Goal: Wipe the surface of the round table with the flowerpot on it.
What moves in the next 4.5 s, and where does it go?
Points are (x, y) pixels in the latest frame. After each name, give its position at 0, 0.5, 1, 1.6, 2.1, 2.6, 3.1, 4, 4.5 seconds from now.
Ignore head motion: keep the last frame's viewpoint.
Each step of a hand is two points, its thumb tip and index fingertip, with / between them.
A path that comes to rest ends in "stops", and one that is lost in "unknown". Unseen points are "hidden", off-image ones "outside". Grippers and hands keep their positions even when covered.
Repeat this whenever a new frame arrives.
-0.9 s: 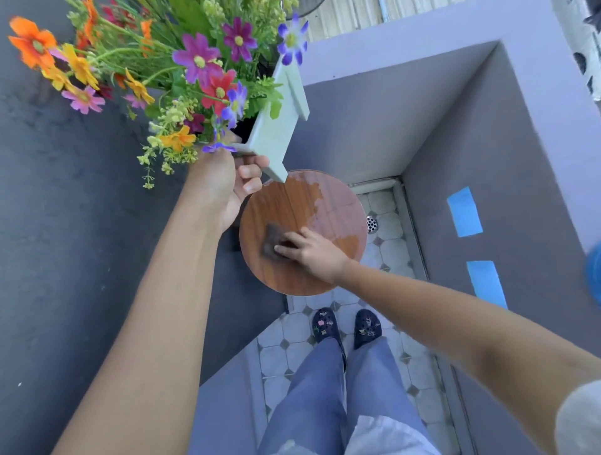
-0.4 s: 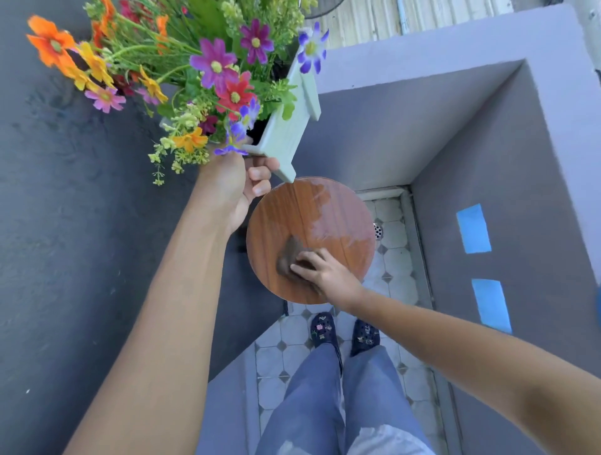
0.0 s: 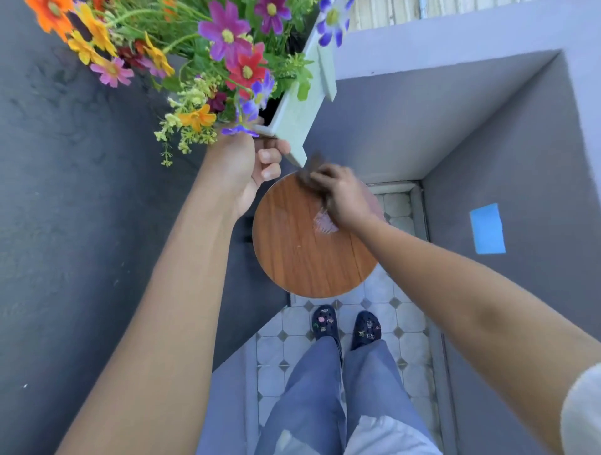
white planter with colorful flowers: (235, 66) (236, 69) (237, 90) (248, 97) (256, 97) (251, 99) (252, 89) (235, 78) (239, 81)
brown rag: (313, 175) (252, 262) (330, 188) (313, 252) (273, 270) (363, 219) (309, 267) (284, 223) (296, 188)
left hand: (249, 131)/(262, 127) (251, 132)/(263, 130) (255, 152)/(270, 150) (267, 157)/(277, 161) (273, 156)/(286, 162) (268, 158)/(278, 163) (268, 150)/(277, 156) (250, 140)/(257, 142) (252, 145)/(262, 142)
right hand: (330, 196)/(312, 177) (280, 271)/(258, 269) (345, 212)/(331, 196) (347, 234)/(348, 223) (290, 292)/(273, 276) (369, 245)/(365, 228) (330, 283)/(316, 272) (296, 242)/(283, 228) (304, 203)/(291, 186)

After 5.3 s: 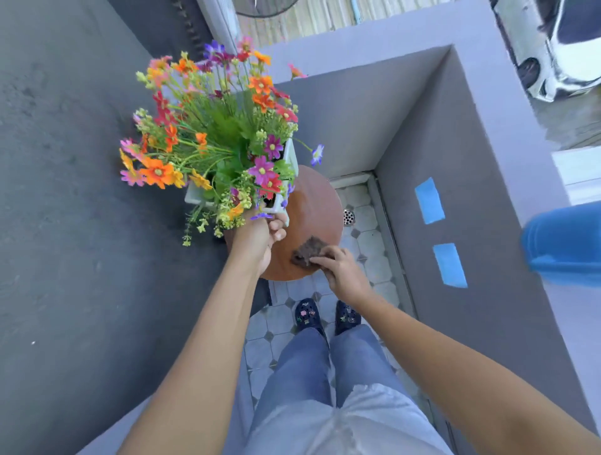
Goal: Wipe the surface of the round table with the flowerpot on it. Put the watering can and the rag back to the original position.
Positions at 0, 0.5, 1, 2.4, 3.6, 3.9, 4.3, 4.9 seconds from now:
white planter with colorful flowers: (233, 155) (268, 199) (277, 206) (277, 206) hidden hidden hidden hidden
brown rag: (308, 252) (362, 257) (412, 256) outside (384, 248) (379, 243) (367, 235) (367, 240)
blue watering can: (565, 244) (565, 244) (565, 244) (563, 239) (357, 232) (359, 231) (365, 228) (365, 228)
left hand: (263, 220)/(275, 206) (314, 249)/(322, 233) (369, 240)/(370, 264) outside (355, 226)/(359, 236) (361, 226)/(361, 234) (367, 235)/(366, 233) (364, 239)/(356, 238)
right hand: (328, 268)/(313, 260) (370, 264)/(366, 250) (426, 261)/(424, 243) outside (388, 244)/(389, 241) (383, 245)/(385, 239) (382, 247)/(382, 231) (375, 243)/(378, 234)

